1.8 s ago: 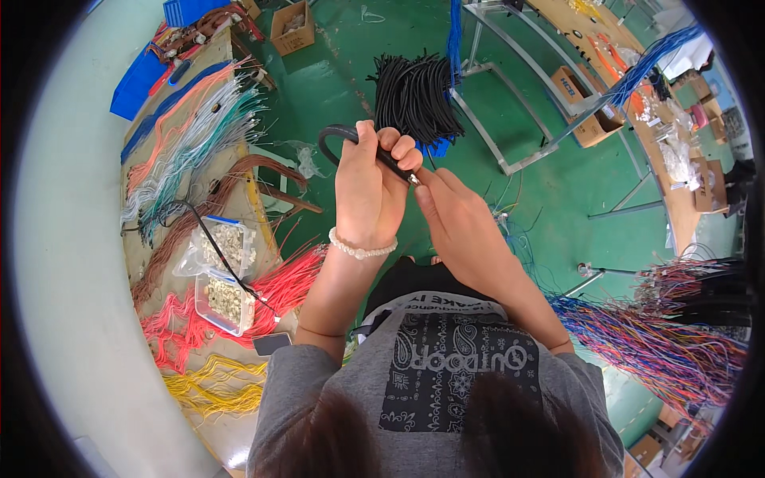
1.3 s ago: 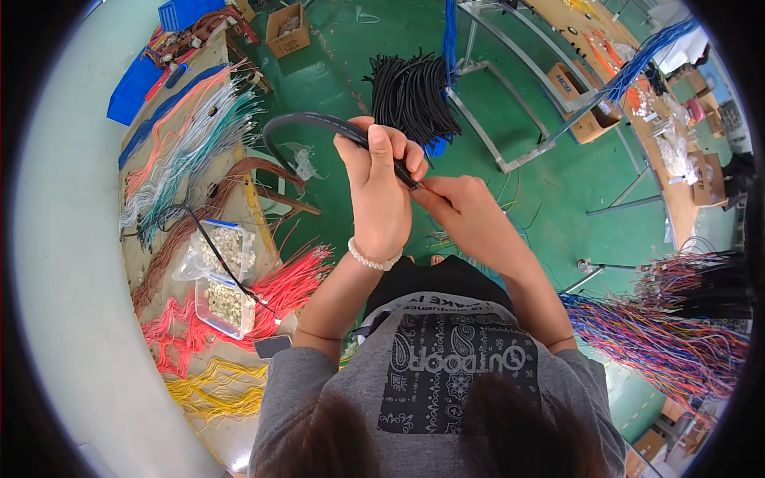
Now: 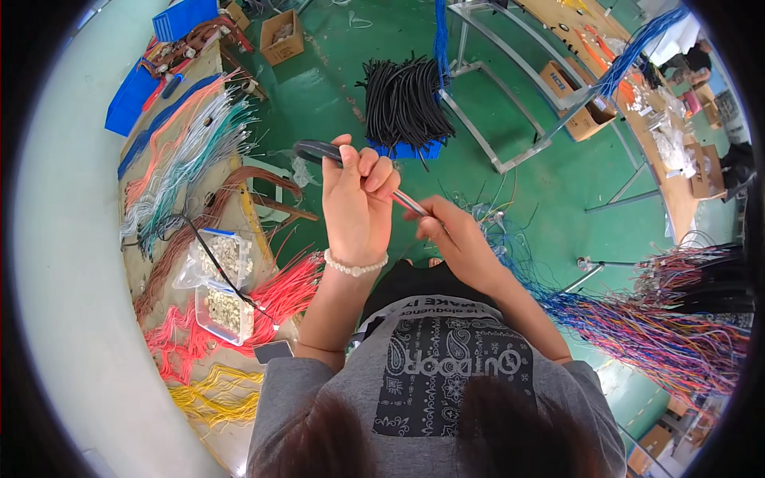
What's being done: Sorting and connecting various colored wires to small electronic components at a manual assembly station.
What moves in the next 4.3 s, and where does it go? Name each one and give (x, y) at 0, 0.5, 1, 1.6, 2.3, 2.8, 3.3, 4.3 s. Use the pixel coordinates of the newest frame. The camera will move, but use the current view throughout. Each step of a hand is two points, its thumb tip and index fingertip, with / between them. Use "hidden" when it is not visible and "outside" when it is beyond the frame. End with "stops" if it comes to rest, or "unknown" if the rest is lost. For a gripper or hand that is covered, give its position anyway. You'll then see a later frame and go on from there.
black-sleeved bundle of colored wires: (320, 149) (341, 148) (380, 137) (412, 140) (422, 162) (453, 160) (447, 174) (334, 220)
left hand: (350, 145)/(358, 137) (360, 153)/(369, 144) (402, 138)/(405, 129) (454, 155)/(453, 149) (471, 182)/(468, 175) (474, 172)/(476, 167) (476, 178)/(472, 169) (378, 230)/(375, 227)
right hand: (421, 222)/(417, 200) (425, 222)/(423, 221) (449, 209)/(453, 210) (475, 208)/(471, 211) (478, 219)/(470, 212) (486, 219)/(481, 218) (486, 226)/(484, 227) (398, 247)/(401, 252)

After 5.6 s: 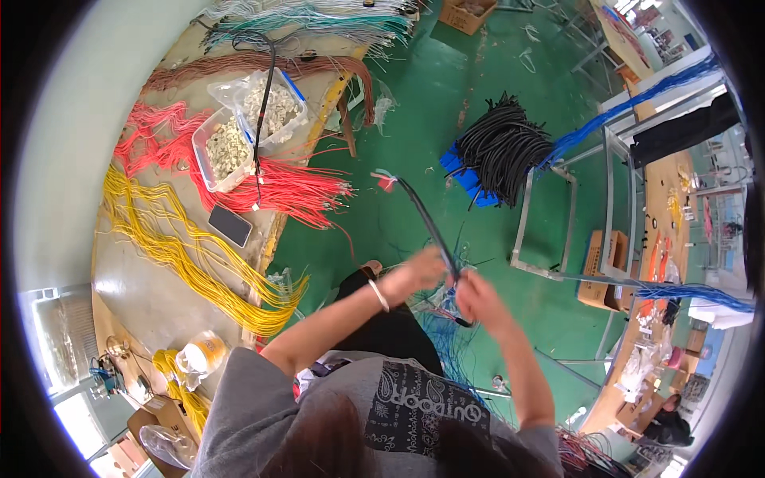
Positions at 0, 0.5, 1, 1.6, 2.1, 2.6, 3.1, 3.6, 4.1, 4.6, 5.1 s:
black-sleeved bundle of colored wires: (436, 237) (443, 248) (379, 237) (397, 270) (399, 266) (394, 259) (388, 251) (401, 265) (417, 269) (420, 343) (394, 380)
handful of small white connectors: hidden hidden hidden hidden (281, 111) (281, 110) (278, 110) (329, 171) (387, 241) (379, 323) (364, 361)
left hand: (440, 282)/(453, 266) (449, 279)/(451, 287) (322, 218)/(328, 206) (292, 123)/(290, 113) (286, 114)/(283, 112) (273, 101)/(280, 102) (268, 102)/(278, 101) (364, 194)/(374, 201) (403, 240)/(400, 243) (400, 327)/(392, 328) (375, 371)/(373, 366)
right hand: (458, 279)/(447, 279) (432, 183)/(416, 197) (390, 184)/(386, 202) (428, 227)/(417, 241) (435, 231)/(424, 244) unknown

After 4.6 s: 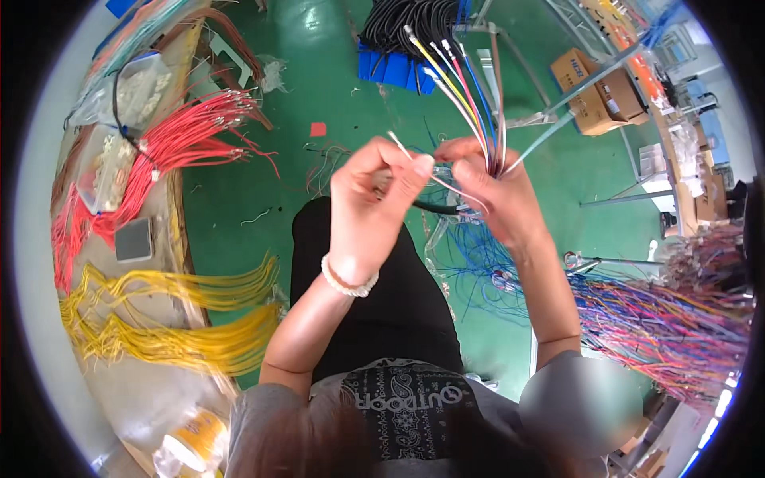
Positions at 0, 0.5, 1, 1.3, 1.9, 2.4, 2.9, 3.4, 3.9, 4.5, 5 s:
black-sleeved bundle of colored wires: (484, 173) (488, 298) (452, 294) (435, 288) (420, 279) (427, 282) (420, 287) (419, 284) (417, 276) (401, 280) (392, 284)
handful of small white connectors: (380, 185) (411, 302) (370, 314) (363, 298) (354, 298) (342, 287) (340, 289) (338, 289) (338, 287) (333, 284) (331, 289)
small white connector housing: hidden hidden (363, 293) (357, 280) (375, 272) (368, 273) (365, 275) (370, 276) (367, 275) hidden hidden
left hand: (425, 163)/(413, 177) (442, 309)/(434, 301) (366, 298)/(385, 283) (360, 286)/(375, 273) (372, 282)/(380, 261) (368, 281)/(369, 263) (367, 286)/(370, 271) (369, 282)/(371, 272) (362, 277)/(364, 265) (362, 266)/(365, 260) (354, 267)/(363, 260)
right hand: (452, 165)/(447, 158) (454, 301)/(451, 286) (423, 308)/(424, 291) (401, 304)/(404, 290) (385, 290)/(389, 283) (391, 291)/(397, 286) (402, 287)/(404, 277) (393, 285)/(400, 279) (388, 281)/(396, 278) (400, 263)/(383, 272) (388, 282)/(377, 283)

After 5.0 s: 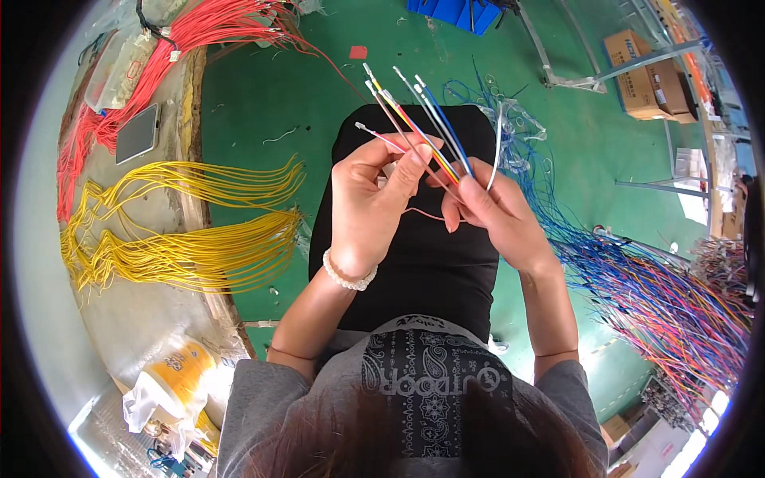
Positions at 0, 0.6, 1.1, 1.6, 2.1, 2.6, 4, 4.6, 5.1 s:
black-sleeved bundle of colored wires: (466, 183) (478, 190) (472, 178) (464, 178) (458, 185) (469, 189) (496, 177) (470, 143) (470, 144)
small white connector housing: hidden hidden hidden hidden (398, 206) (404, 211) (409, 183) hidden hidden
left hand: (424, 149)/(433, 147) (424, 149)/(432, 149) (425, 149)/(428, 149) (403, 138)/(425, 135) (418, 147)/(419, 136) (420, 147)/(420, 140) (391, 152)/(393, 149) (408, 142)/(408, 132) (400, 135)/(420, 124)
right hand: (462, 178)/(441, 183) (497, 150)/(461, 172) (458, 174)/(461, 180) (466, 174)/(452, 184) (456, 183)/(452, 188) (454, 187)/(454, 190) (491, 112)/(484, 140) (418, 157)/(448, 145) (420, 149)/(429, 141)

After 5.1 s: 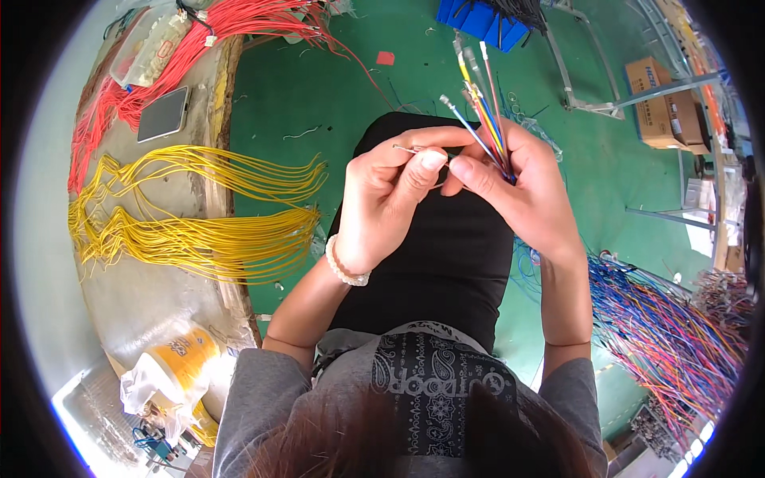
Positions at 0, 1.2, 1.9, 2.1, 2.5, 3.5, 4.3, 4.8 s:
black-sleeved bundle of colored wires: (502, 165) (526, 180) (531, 180) (530, 180) (524, 180) (537, 195) (526, 202) (520, 202)
small white connector housing: hidden hidden hidden (413, 181) (429, 155) (449, 174) (443, 169) (450, 174)
left hand: (440, 149)/(458, 140) (417, 150)/(432, 143) (426, 156)/(447, 146) (415, 151)/(440, 142) (431, 153)/(449, 145) (443, 164)/(454, 157) (442, 160)/(457, 159) (451, 169)/(462, 166)
right hand: (455, 164)/(463, 157) (488, 176)/(494, 173) (497, 174)/(500, 175) (497, 172)/(499, 175) (491, 175)/(494, 176) (495, 194)/(506, 188) (486, 199)/(497, 195) (483, 209)/(489, 199)

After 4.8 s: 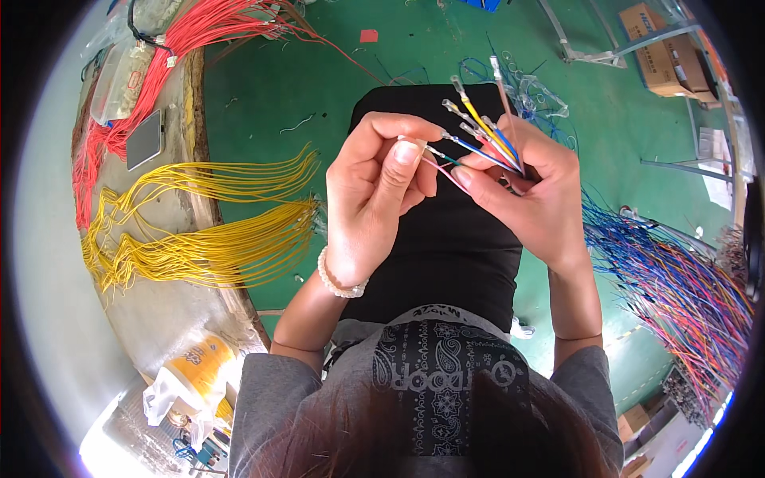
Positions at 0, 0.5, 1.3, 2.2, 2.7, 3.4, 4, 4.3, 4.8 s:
black-sleeved bundle of colored wires: (509, 165) (509, 162) (512, 163) (499, 161) (494, 146) (435, 97) (417, 77) (409, 92) (364, 94)
small white connector housing: (416, 145) (430, 147) (440, 150) (418, 143) (408, 134) (363, 96) (352, 81) (326, 94) (303, 136)
left hand: (414, 138)/(431, 133) (428, 143)/(444, 141) (434, 143)/(434, 138) (407, 127)/(415, 131) (398, 117)/(407, 122) (352, 87)/(360, 87) (337, 70)/(348, 72) (310, 84)/(325, 89) (290, 126)/(309, 124)
right hand: (467, 178)/(471, 165) (464, 170)/(469, 160) (463, 171)/(469, 175) (459, 170)/(452, 156) (451, 164)/(446, 144) (401, 113)/(394, 108) (390, 96)/(384, 93) (375, 112)/(366, 106) (368, 92)/(349, 109)

